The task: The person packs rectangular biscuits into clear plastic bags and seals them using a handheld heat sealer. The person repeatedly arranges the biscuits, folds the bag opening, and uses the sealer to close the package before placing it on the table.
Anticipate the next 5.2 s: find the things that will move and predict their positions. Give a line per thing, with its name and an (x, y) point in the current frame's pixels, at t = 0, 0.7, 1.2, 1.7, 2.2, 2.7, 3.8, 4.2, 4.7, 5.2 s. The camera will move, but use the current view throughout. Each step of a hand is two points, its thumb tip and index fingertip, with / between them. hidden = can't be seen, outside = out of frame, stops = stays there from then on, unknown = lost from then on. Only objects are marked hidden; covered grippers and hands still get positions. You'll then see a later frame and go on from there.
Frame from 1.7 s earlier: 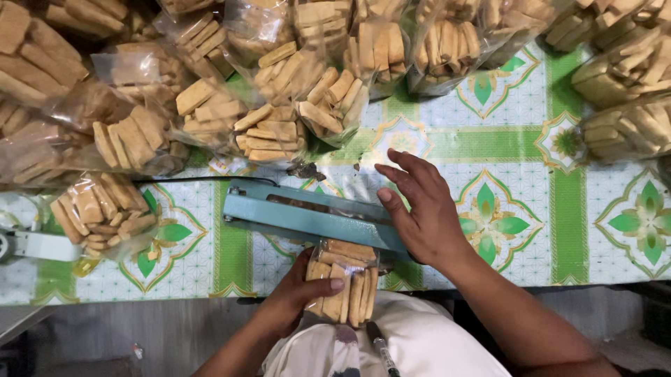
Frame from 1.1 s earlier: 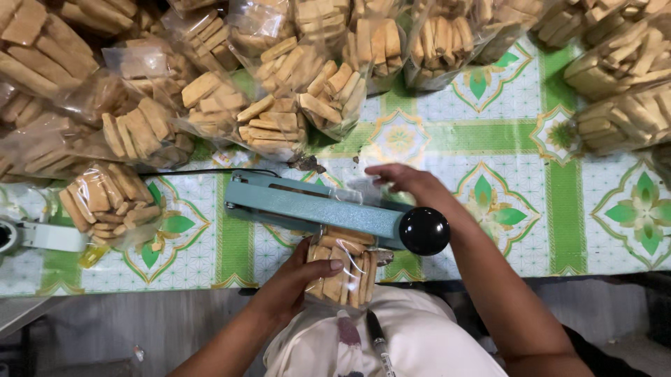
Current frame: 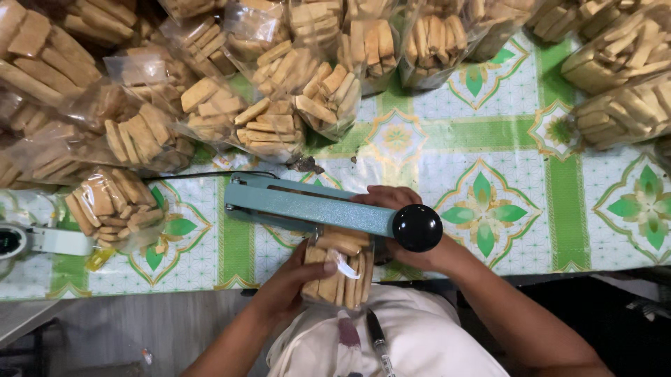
clear bag of rectangular biscuits: (339, 268) (192, 77) hidden hidden hidden hidden hidden hidden hidden hidden
clear bag of rectangular biscuits: (433, 47) (433, 47) (433, 47) (433, 47) (485, 107) (502, 195) (507, 226) (510, 231) (495, 227) (491, 224)
left hand: (331, 271)/(332, 239) (176, 104)/(173, 80) outside outside (400, 361)/(424, 297) (523, 246)/(477, 158) (500, 255)/(491, 187) (501, 261)/(492, 190) (500, 259)/(493, 192) (501, 264)/(491, 188)
right hand: (391, 235)/(361, 215) (427, 275)/(408, 268) (439, 248)/(423, 244) (476, 65)/(511, 9) (552, 111)/(546, 107) (619, 201)/(571, 159) (586, 211)/(587, 201) (562, 206)/(561, 198) (538, 233)/(537, 229) (533, 235)/(523, 227)

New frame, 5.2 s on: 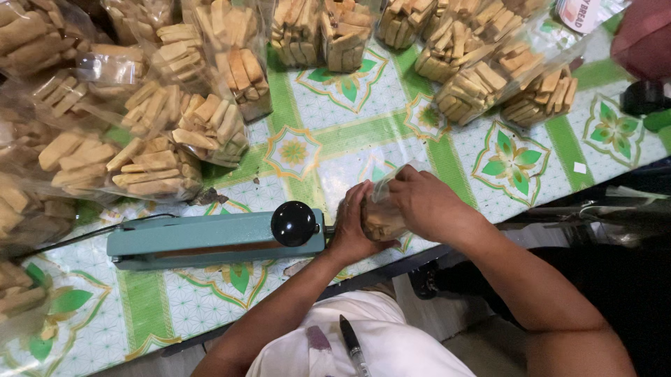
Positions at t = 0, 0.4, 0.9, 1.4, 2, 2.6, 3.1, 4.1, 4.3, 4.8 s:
right hand: (407, 211)/(400, 207) (404, 214)/(395, 201) (411, 211)/(394, 194) (440, 210)/(418, 171) (426, 226)/(423, 197) (407, 197)/(402, 190) (402, 208)/(396, 200) (379, 230)/(387, 209) (374, 228)/(378, 210) (376, 228)/(384, 207)

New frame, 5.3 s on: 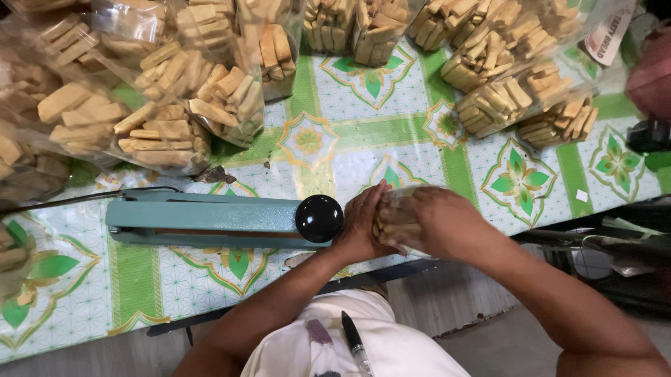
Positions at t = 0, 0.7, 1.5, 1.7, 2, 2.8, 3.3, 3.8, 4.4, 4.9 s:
left hand: (404, 254)/(381, 180) (407, 257)/(386, 181) (404, 248)/(387, 184) (406, 248)/(384, 182) (407, 259)/(383, 179) (396, 265)/(385, 181) (401, 258)/(382, 186) (396, 255)/(380, 179) (406, 251)/(384, 175) (407, 266)/(401, 176)
right hand: (401, 240)/(400, 209) (501, 182)/(473, 168) (451, 213)/(445, 200) (465, 205)/(458, 197) (471, 200)/(430, 173) (395, 262)/(414, 192) (398, 255)/(419, 185) (393, 248)/(417, 184) (431, 227)/(426, 181) (464, 197)/(415, 163)

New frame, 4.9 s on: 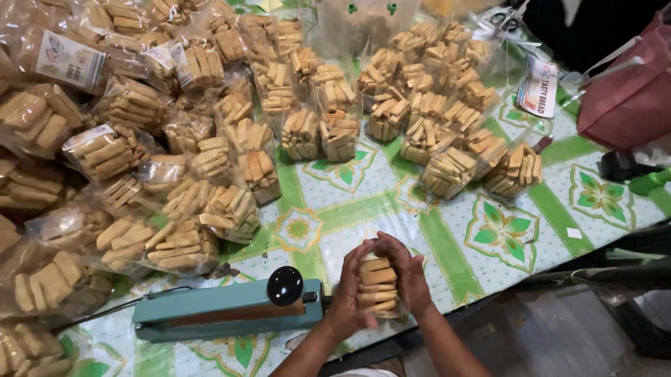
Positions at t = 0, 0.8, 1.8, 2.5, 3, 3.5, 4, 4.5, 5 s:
left hand: (374, 322)/(365, 246) (358, 270)/(362, 256) (353, 267)/(345, 256) (374, 300)/(364, 276) (369, 296)/(365, 268) (381, 308)/(371, 283) (370, 294)/(366, 289) (372, 291)/(374, 283) (371, 273)/(370, 266)
right hand: (423, 254)/(382, 233) (392, 258)/(389, 254) (392, 261)/(392, 259) (390, 290)/(393, 278) (388, 290)/(391, 275) (398, 283)/(403, 281) (397, 285)/(404, 279) (397, 277)/(398, 269) (403, 273)/(401, 266)

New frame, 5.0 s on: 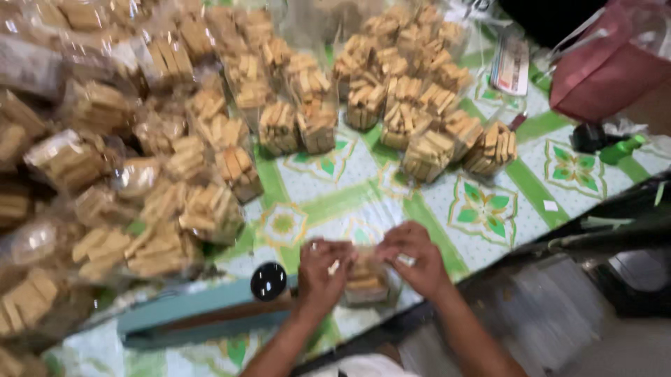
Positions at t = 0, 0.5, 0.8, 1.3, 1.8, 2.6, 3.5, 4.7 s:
clear bag of rectangular biscuits: (366, 275) (364, 259) (364, 264) (363, 259) (362, 263) (364, 274) (364, 273) (365, 279)
left hand: (355, 264)/(354, 257) (351, 254)/(353, 249) (358, 276)/(354, 256) (353, 272)/(358, 261) (352, 263)/(352, 258) (357, 272)/(356, 265) (354, 270)/(342, 246) (355, 277)/(350, 255)
right hand: (387, 261)/(385, 254) (382, 251)/(381, 246) (384, 267)/(381, 254) (383, 267)/(389, 262) (380, 256)/(379, 250) (376, 270)/(373, 266) (378, 264)/(383, 254) (372, 275)/(369, 268)

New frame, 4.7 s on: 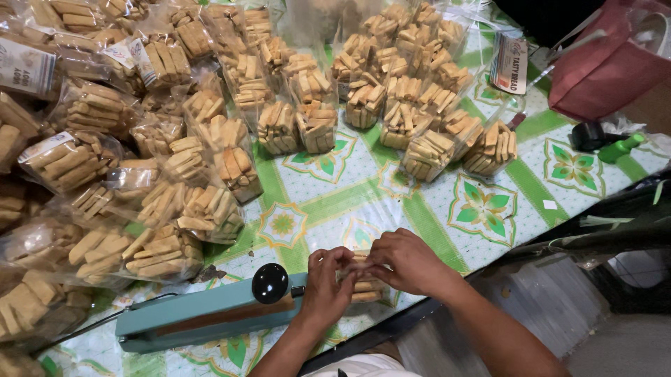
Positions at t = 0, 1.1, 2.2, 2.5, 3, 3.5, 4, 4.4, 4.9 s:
clear bag of rectangular biscuits: (364, 279) (373, 263) (369, 274) (370, 266) (365, 259) (361, 262) (370, 291) (336, 326) (244, 360)
left hand: (354, 277)/(349, 254) (360, 255)/(359, 252) (365, 267)/(367, 256) (364, 256)/(363, 237) (358, 257)/(356, 254) (353, 254)/(349, 252) (379, 337)/(342, 247) (339, 348)/(328, 300) (238, 363)/(248, 336)
right hand: (371, 274)/(368, 268) (394, 257)/(395, 251) (397, 258)/(371, 262) (386, 257)/(382, 253) (388, 254)/(386, 247) (373, 255)/(372, 247) (377, 273)/(377, 265) (328, 282)/(332, 277) (252, 310)/(257, 300)

